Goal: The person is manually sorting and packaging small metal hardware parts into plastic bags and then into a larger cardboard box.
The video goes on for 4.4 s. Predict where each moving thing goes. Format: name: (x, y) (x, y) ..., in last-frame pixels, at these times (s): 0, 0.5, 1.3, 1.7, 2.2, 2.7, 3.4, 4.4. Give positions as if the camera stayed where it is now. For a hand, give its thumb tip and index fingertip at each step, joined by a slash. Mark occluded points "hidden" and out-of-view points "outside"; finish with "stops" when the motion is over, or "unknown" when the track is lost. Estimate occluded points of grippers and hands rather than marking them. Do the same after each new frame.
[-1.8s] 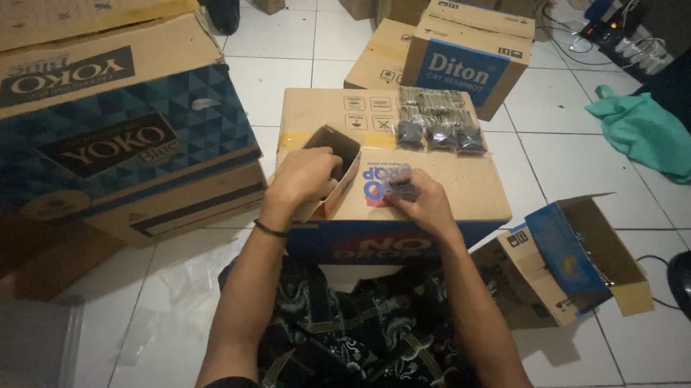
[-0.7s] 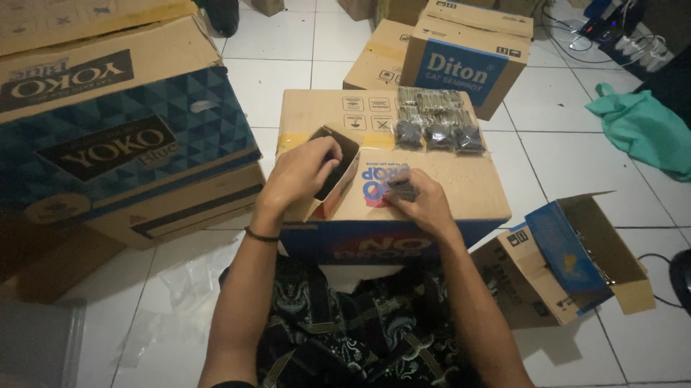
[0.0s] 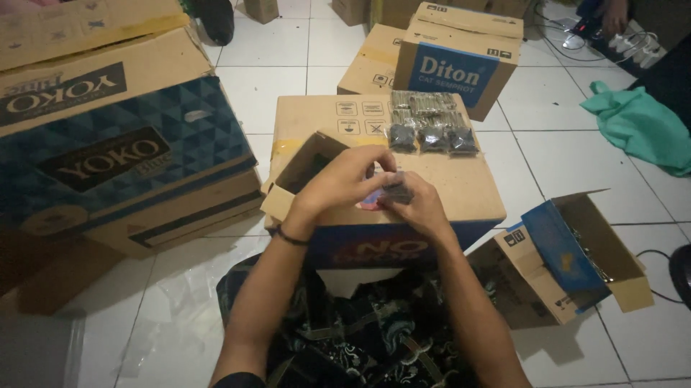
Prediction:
left hand: (397, 176)/(400, 169) (395, 184)/(392, 179) (336, 189)/(345, 181) (334, 192)/(337, 177) (334, 178)/(336, 173) (335, 167)/(324, 173) (336, 161)/(335, 154) (386, 180)/(390, 171)

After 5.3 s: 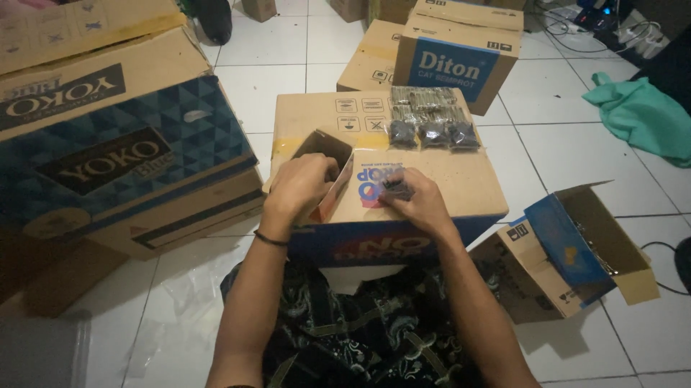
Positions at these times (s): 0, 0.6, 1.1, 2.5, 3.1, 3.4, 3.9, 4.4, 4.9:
left hand: (332, 187)/(335, 178) (333, 189)/(331, 185) (331, 189)/(331, 175) (335, 169)/(329, 169) (339, 170)/(332, 170) (338, 172)/(335, 167) (337, 169)/(337, 162) (333, 167)/(336, 163) (330, 167)/(331, 159)

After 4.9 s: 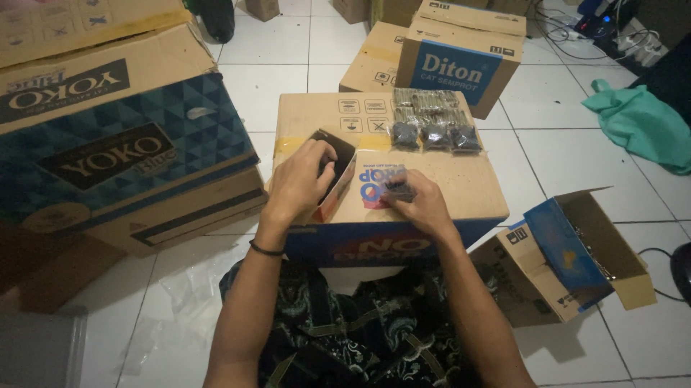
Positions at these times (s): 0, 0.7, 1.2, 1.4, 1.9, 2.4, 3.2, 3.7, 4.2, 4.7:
small clear plastic bag of dark hardware parts: (398, 188) (399, 189) (399, 186) (401, 187) (398, 189) (399, 187) (398, 188) (398, 186) (417, 168) (391, 149)
left hand: (332, 167)/(334, 159) (345, 157)/(339, 150) (388, 173)/(387, 174) (394, 178)/(394, 178) (334, 161)/(334, 153) (333, 187)/(336, 184) (328, 185)/(332, 177) stops
right hand: (381, 197)/(389, 182) (382, 196)/(391, 181) (377, 197)/(389, 182) (379, 197)/(388, 182) (380, 199)/(389, 183) (381, 199)/(390, 183) (381, 197)/(390, 182) (380, 197)/(388, 181) (394, 171)/(401, 161) (373, 178)/(375, 145)

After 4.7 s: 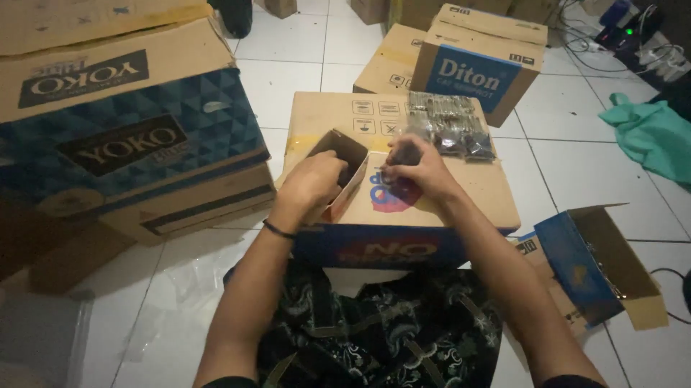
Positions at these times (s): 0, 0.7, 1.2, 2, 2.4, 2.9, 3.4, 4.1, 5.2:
small clear plastic bag of dark hardware parts: (405, 154) (403, 162) (405, 165) (400, 175) (404, 178) stops
left hand: (336, 190)/(340, 179) (378, 140)/(375, 131) (346, 164)/(346, 158) (344, 176)/(342, 165) (346, 173)/(345, 167) (346, 170)/(348, 162) (380, 160)/(398, 146) (339, 183)/(342, 172) (345, 184)/(350, 175)
right hand: (385, 182)/(389, 149) (383, 182)/(388, 157) (385, 186)/(388, 157) (382, 195)/(380, 171) stops

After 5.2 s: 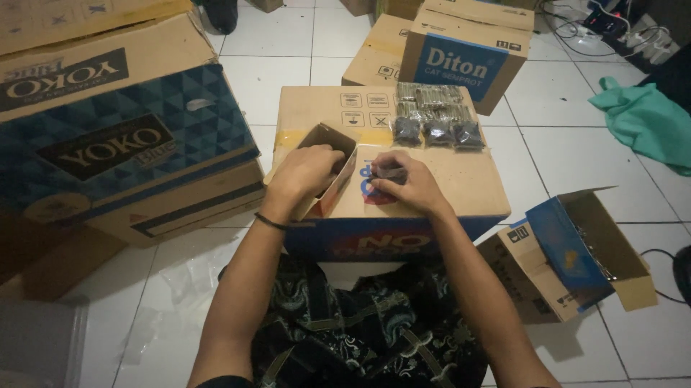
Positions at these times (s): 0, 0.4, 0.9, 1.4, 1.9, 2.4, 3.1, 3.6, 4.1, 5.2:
left hand: (335, 177)/(340, 168) (334, 178)/(340, 168) (333, 174)/(332, 166) (333, 170)/(329, 166) (377, 151)/(367, 150) (354, 147)/(354, 144) (335, 182)/(326, 181) (337, 168)/(327, 168) (335, 163)/(337, 157) (394, 163)/(390, 154)

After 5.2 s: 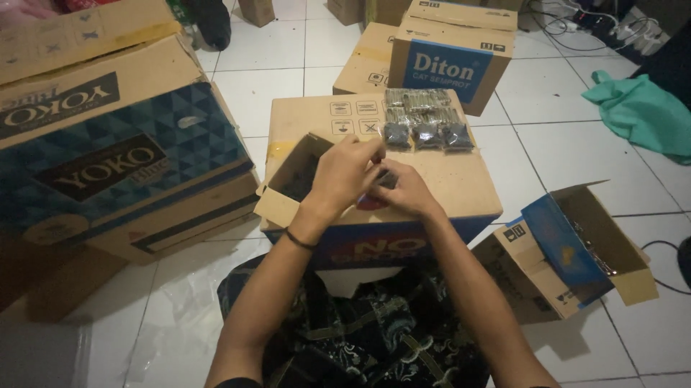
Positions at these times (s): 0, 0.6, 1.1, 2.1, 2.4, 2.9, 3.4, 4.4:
left hand: (381, 169)/(376, 160) (320, 180)/(318, 174) (322, 186)/(321, 176) (322, 183)/(319, 179) (322, 173)/(323, 170) (326, 160)/(330, 153) (373, 175)/(379, 170) (325, 191)/(324, 187)

